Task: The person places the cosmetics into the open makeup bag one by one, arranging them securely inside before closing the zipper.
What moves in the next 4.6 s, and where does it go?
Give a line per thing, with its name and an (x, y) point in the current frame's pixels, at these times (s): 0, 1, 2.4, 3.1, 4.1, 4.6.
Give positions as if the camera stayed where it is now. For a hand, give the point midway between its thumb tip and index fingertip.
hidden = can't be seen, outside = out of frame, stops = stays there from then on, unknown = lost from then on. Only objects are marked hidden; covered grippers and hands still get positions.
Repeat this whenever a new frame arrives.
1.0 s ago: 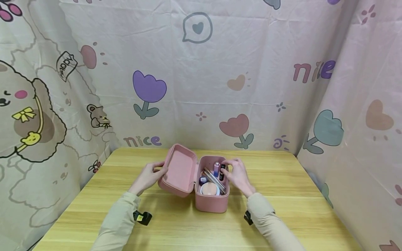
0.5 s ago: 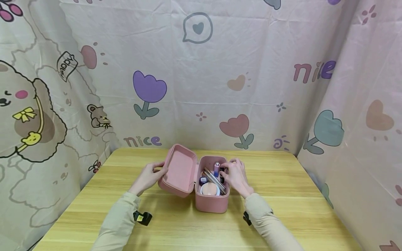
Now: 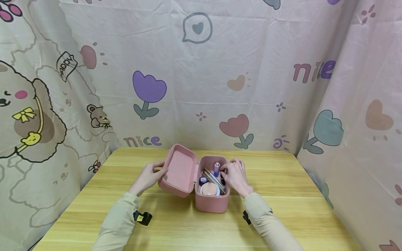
left hand: (162, 167) (162, 166) (162, 166) (172, 170) (188, 172) (195, 177)
right hand: (217, 173) (222, 172) (224, 181) stops

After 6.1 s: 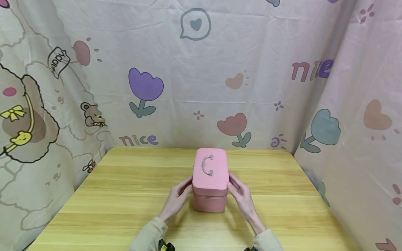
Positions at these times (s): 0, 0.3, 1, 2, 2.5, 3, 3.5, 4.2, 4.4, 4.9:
left hand: (189, 182) (189, 182) (189, 182) (187, 185) (187, 187) (185, 194) (188, 200) (202, 206) (204, 206) (209, 207)
right hand: (225, 180) (223, 182) (217, 185) stops

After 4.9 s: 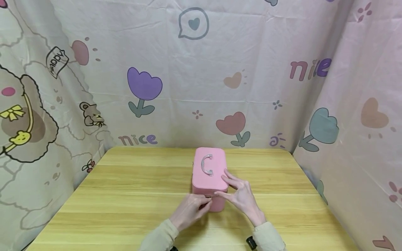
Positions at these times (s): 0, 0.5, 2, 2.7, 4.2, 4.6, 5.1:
left hand: (208, 206) (207, 207) (193, 175) stops
right hand: (215, 187) (215, 187) (213, 186) (211, 184) (204, 204) stops

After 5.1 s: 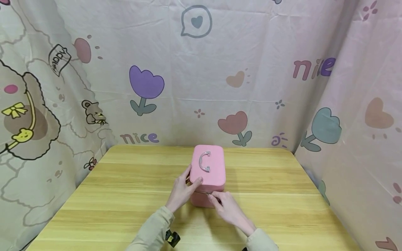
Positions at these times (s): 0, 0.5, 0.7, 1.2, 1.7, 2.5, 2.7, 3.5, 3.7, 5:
left hand: (192, 172) (192, 172) (192, 172) (192, 172) (190, 172) (182, 170) stops
right hand: (208, 204) (222, 203) (223, 202) (227, 198) (221, 196) (207, 199) (205, 200) (201, 200) (201, 201) (214, 196)

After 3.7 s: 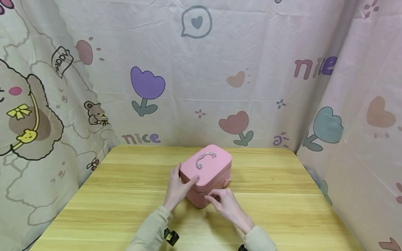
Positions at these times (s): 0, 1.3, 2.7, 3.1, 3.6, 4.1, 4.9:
right hand: (201, 201) (215, 196) (207, 199) (204, 200) (211, 198) (229, 195) (226, 195)

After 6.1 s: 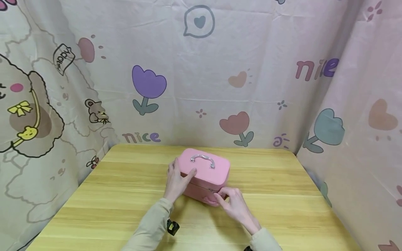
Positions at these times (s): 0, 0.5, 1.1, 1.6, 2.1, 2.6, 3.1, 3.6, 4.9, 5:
right hand: (213, 200) (219, 200) (223, 201) (217, 203) (214, 203) (210, 204) (211, 204) (222, 199) stops

